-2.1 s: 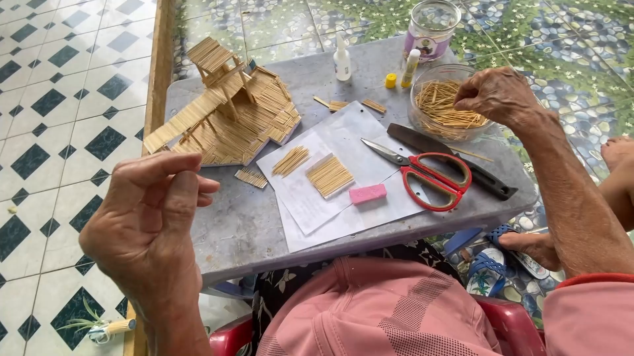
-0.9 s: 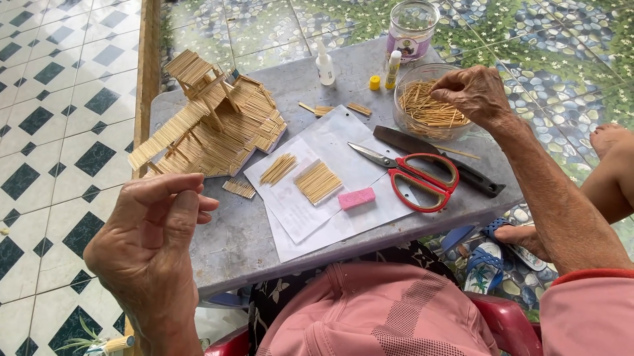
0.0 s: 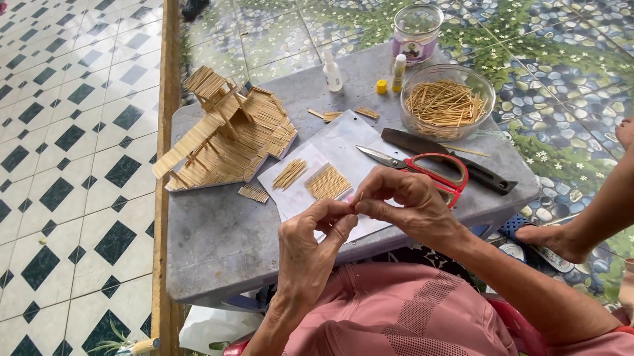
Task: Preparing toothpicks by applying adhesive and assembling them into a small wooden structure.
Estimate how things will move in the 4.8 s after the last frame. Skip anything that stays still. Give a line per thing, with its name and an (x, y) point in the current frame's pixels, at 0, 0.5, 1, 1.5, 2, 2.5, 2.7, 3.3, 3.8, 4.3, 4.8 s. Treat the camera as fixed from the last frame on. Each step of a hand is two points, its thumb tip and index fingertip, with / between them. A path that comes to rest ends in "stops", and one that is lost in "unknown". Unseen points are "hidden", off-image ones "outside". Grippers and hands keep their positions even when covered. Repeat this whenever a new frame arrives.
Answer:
small bunch of toothpicks: (354, 206) (349, 203) (350, 201) (347, 201) (317, 196) (305, 194) (309, 194) (311, 207) (312, 209) (309, 200) (313, 195)
left hand: (357, 217)/(355, 216) (356, 215)/(354, 210) (355, 215)/(353, 212) (352, 213)/(350, 215) (320, 205)/(320, 203) (307, 202)/(306, 202) (308, 205)/(311, 204) (311, 212)/(315, 208) (310, 212)/(315, 207) (311, 207)/(315, 207) (316, 202)/(318, 203)
right hand: (356, 207)/(356, 206) (446, 100)/(447, 97) (430, 101)/(427, 107) (441, 82)/(441, 81) (329, 193)/(329, 185) (310, 195)/(314, 190) (310, 195)/(316, 190) (314, 199)/(308, 177) (313, 194)/(309, 176) (432, 111)/(433, 108) (442, 109)/(439, 111)

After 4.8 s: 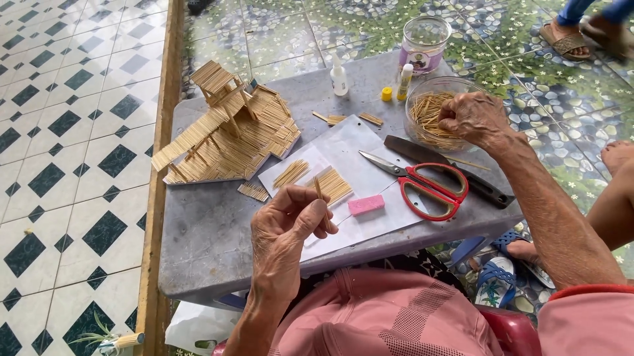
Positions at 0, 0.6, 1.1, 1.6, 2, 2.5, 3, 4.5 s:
small bunch of toothpicks: (320, 195) (319, 199) (287, 193) (294, 192) (302, 195) (320, 202) (315, 200) (294, 195)
left hand: (323, 202)/(324, 203) (321, 205)/(323, 205) (290, 201)/(292, 194) (291, 201)/(294, 195) (302, 200)/(305, 200) (321, 211)/(326, 208) (316, 211)/(321, 207) (299, 208)/(302, 200)
right hand: (445, 119)/(442, 121) (449, 84)/(449, 83) (312, 204)/(312, 187) (304, 212)/(312, 198) (316, 197)/(311, 177) (320, 193)/(325, 191) (322, 192)/(316, 179) (362, 215)/(358, 209)

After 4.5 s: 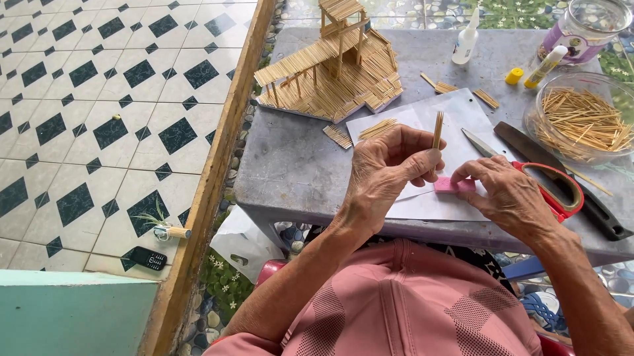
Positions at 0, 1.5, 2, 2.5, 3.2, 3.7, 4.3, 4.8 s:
pink sanding block: (455, 185) (462, 145) (505, 125) (485, 136) (507, 126) (486, 136) (457, 181) (462, 183)
small bunch of toothpicks: (437, 138) (443, 161) (455, 152) (453, 157) (459, 155) (456, 158) (444, 140) (462, 168)
left hand: (439, 153)/(440, 147) (457, 168)/(448, 169) (456, 173)/(459, 160) (458, 174)/(453, 165) (457, 174)/(456, 169) (458, 171)/(459, 168) (443, 162)/(446, 157) (463, 179)/(462, 176)
right hand: (459, 191)/(455, 184) (466, 155)/(470, 138) (498, 138)/(518, 120) (484, 149)/(491, 127) (503, 136)/(510, 118) (486, 150)/(493, 130) (456, 186)/(455, 184) (475, 154)/(469, 136)

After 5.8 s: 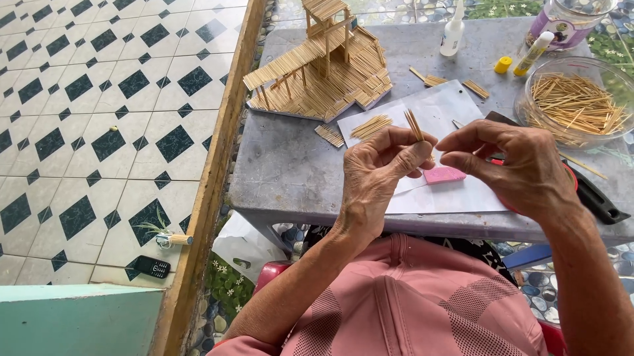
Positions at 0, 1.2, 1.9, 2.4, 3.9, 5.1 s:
pink sanding block: (445, 174) (469, 141) (485, 126) (488, 118) (491, 112) (488, 117)
small bunch of toothpicks: (416, 130) (444, 149) (452, 153) (442, 144) stops
left hand: (427, 145)/(432, 143) (449, 169)/(443, 164) (450, 172)/(452, 168) (444, 172)/(443, 164) (445, 168)/(440, 163) (446, 165)/(450, 161)
right hand: (444, 163)/(443, 151) (473, 148)/(481, 123) (495, 149)/(490, 107) (497, 131)/(495, 103) (498, 132)/(499, 101) (495, 130)/(491, 106)

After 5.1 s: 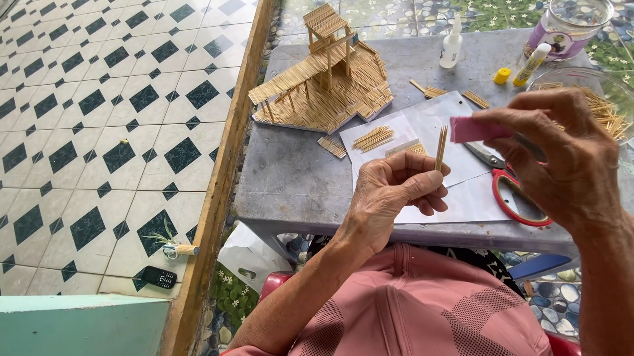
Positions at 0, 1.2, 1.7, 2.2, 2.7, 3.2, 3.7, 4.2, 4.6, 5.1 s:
pink sanding block: (479, 130) (484, 132) (482, 132) (470, 139) (461, 152) (483, 128) (462, 146) (458, 148) (452, 156) (475, 129)
small bunch of toothpicks: (440, 153) (462, 160) (457, 157) (433, 156) (431, 159) (440, 157) (440, 169) (433, 162) (436, 167) (423, 159)
right hand: (489, 141)/(484, 118) (498, 154)/(492, 117) (492, 158)/(489, 117) (484, 153)/(480, 128) (474, 164)/(475, 132) (489, 146)/(494, 117) (471, 160)/(471, 131) (473, 159)/(473, 128) (461, 166)/(462, 138) (478, 150)/(491, 115)

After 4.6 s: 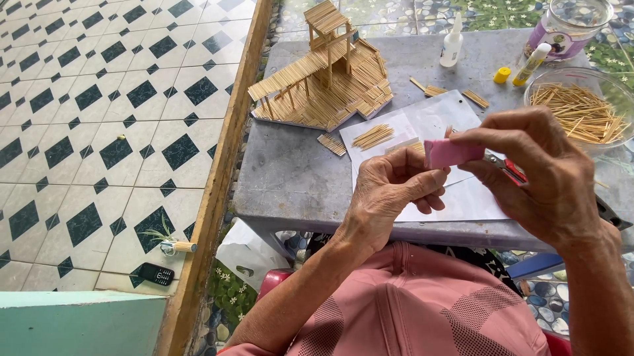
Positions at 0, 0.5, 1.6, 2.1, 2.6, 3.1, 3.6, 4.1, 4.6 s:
pink sanding block: (454, 152) (477, 126) (426, 193) stops
small bunch of toothpicks: (444, 158) (430, 151) hidden (357, 134) stops
left hand: (446, 174)/(440, 175) (437, 172)/(435, 168) (383, 150)/(379, 157) (339, 120)/(336, 97) (325, 115)/(329, 100) (331, 114)/(332, 105) (319, 114)/(325, 109) (322, 116)/(325, 113) (327, 114)/(332, 111)
right hand: (462, 163)/(463, 135) (479, 147)/(493, 112) (409, 145)/(405, 137) (376, 129)/(378, 129) (384, 124)/(380, 123) (392, 126)/(381, 136) (389, 136)/(371, 149) (394, 127)/(380, 135) (402, 135)/(375, 143)

